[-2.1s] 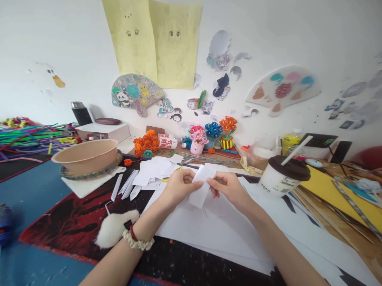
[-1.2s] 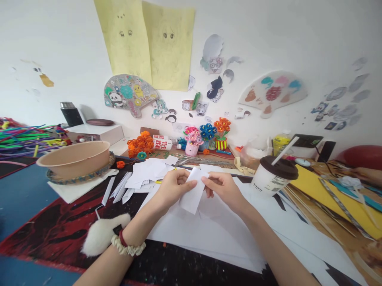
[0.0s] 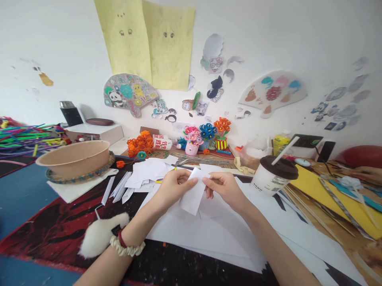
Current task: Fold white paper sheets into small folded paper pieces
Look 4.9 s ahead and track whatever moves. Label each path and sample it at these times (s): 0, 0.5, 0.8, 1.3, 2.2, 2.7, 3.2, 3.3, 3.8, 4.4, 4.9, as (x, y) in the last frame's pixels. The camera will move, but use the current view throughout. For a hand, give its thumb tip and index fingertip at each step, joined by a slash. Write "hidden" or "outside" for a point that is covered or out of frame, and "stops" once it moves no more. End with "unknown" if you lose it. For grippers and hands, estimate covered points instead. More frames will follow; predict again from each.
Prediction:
small white paper piece: (195, 191) (193, 199) (193, 201) (193, 200) (199, 189) (200, 181) (203, 176) (203, 174) (190, 198) (196, 202) (206, 193)
left hand: (200, 179)/(197, 182) (195, 174)/(192, 182) (194, 175)/(188, 184) (196, 176)/(185, 188) (197, 178)/(185, 191) (195, 178)/(186, 189) (192, 176)/(192, 185) (191, 175)/(193, 182) (193, 176)/(192, 184) (197, 187)/(197, 197) (192, 191)/(193, 199)
right hand: (203, 179)/(206, 191) (199, 184)/(205, 197) (198, 186)/(204, 199) (199, 185)/(206, 198) (206, 177)/(209, 189) (209, 172)/(211, 184) (213, 170)/(213, 181) (213, 170)/(214, 181) (200, 188)/(205, 198) (199, 186)/(200, 192) (209, 181)/(211, 184)

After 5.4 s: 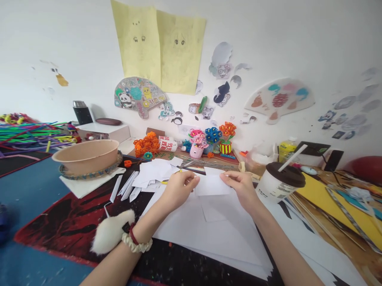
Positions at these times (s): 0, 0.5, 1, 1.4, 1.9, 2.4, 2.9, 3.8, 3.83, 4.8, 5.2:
small white paper piece: (212, 185) (211, 196) (213, 194) (205, 181) (207, 180) (207, 181) (210, 186) (210, 188) (210, 188) (207, 193) (208, 196)
left hand: (198, 177)/(196, 186) (203, 179)/(192, 194) (205, 183)/(200, 191) (195, 170)/(192, 180) (201, 177)/(193, 186) (201, 178)/(188, 185) (204, 176)/(193, 188) (201, 172)/(193, 188) (200, 172)/(191, 188) (205, 178)/(202, 190) (207, 182)/(204, 191)
right hand: (220, 175)/(221, 181) (209, 187)/(210, 193) (210, 185)/(210, 190) (213, 190)/(215, 196) (216, 187)/(216, 193) (214, 186)/(214, 192) (212, 185)/(214, 195) (211, 186)/(216, 200) (211, 186)/(216, 200) (208, 192)/(214, 203) (208, 196)/(214, 206)

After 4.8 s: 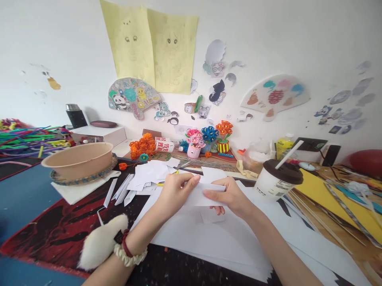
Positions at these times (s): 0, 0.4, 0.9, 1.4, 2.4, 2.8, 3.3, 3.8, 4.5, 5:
small white paper piece: (204, 195) (204, 198) (208, 202) (209, 205) (212, 205) (210, 207) (216, 199) (208, 199) (204, 197) (203, 207)
left hand: (200, 179)/(198, 192) (203, 184)/(200, 192) (201, 188)/(200, 192) (202, 195)/(204, 200) (199, 197)/(197, 201) (188, 202)/(191, 206) (182, 192)/(185, 196) (191, 188)/(188, 194) (199, 189)/(196, 191) (201, 196)/(200, 199)
right hand: (204, 194)/(211, 205) (204, 198)/(211, 208) (209, 201)/(219, 209) (208, 204)/(219, 213) (213, 203)/(221, 210) (211, 206)/(220, 212) (215, 200)/(224, 207) (209, 199)/(219, 207) (204, 195)/(211, 206) (202, 196)/(203, 198)

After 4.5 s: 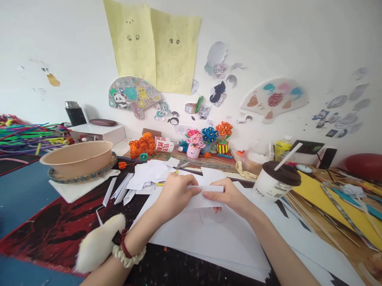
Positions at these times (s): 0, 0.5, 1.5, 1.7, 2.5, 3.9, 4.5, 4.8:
small white paper piece: (204, 197) (203, 207) (193, 182) (194, 181) (202, 185) (204, 186) (206, 188) (207, 191)
left hand: (199, 189)/(196, 191) (200, 196)/(200, 199) (188, 177)/(184, 181) (188, 175)/(185, 179) (206, 193)/(204, 173) (204, 185)/(204, 181) (198, 182)/(194, 193) (199, 180)/(195, 194)
right hand: (204, 195)/(211, 206) (202, 195)/(203, 198) (216, 182)/(217, 185) (213, 178)/(210, 185) (212, 182)/(218, 191) (210, 186)/(208, 184) (213, 180)/(215, 183) (216, 178)/(218, 183)

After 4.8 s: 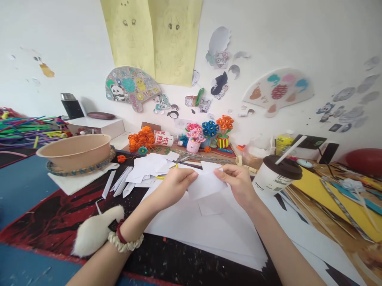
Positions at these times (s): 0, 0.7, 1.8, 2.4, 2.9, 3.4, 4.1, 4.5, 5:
small white paper piece: (207, 184) (208, 180) (207, 181) (207, 185) (211, 183) (211, 182) (204, 191) (215, 180) (215, 179)
left hand: (198, 173)/(194, 187) (197, 171)/(195, 176) (199, 180)/(192, 185) (198, 177)/(197, 183) (196, 171)/(194, 179) (196, 178)/(197, 181) (199, 180)/(198, 185) (195, 183)/(198, 185) (191, 181)/(194, 185)
right hand: (216, 171)/(217, 176) (218, 169)/(219, 174) (214, 170)/(210, 174) (212, 174)/(212, 179) (215, 173)/(215, 177) (214, 174)/(215, 179) (205, 179)/(205, 184) (216, 171)/(216, 175) (221, 168)/(220, 170)

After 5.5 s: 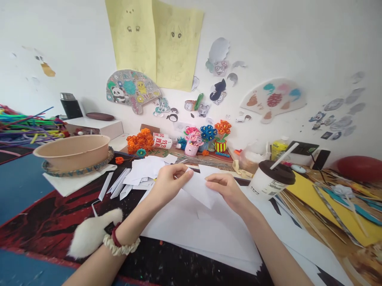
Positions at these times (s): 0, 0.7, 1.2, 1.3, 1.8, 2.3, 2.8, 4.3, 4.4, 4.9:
small white paper piece: (200, 188) (202, 203) (186, 173) (193, 177) (197, 183) (197, 190) (199, 189) (196, 182) (197, 188) (198, 193)
left hand: (194, 173)/(192, 182) (197, 181)/(197, 191) (176, 159)/(176, 163) (183, 164)/(182, 167) (190, 172)/(189, 168) (195, 180)/(197, 182) (194, 182)/(196, 184) (192, 177)/(193, 180) (193, 180)/(195, 184) (198, 183)/(200, 186)
right hand: (205, 184)/(203, 184) (203, 190)/(205, 195) (205, 181)/(204, 189) (210, 174)/(202, 183) (204, 180)/(203, 182) (200, 185)/(199, 188) (203, 183)/(202, 186) (205, 178)/(206, 170) (206, 175)/(209, 166) (202, 182)/(204, 187)

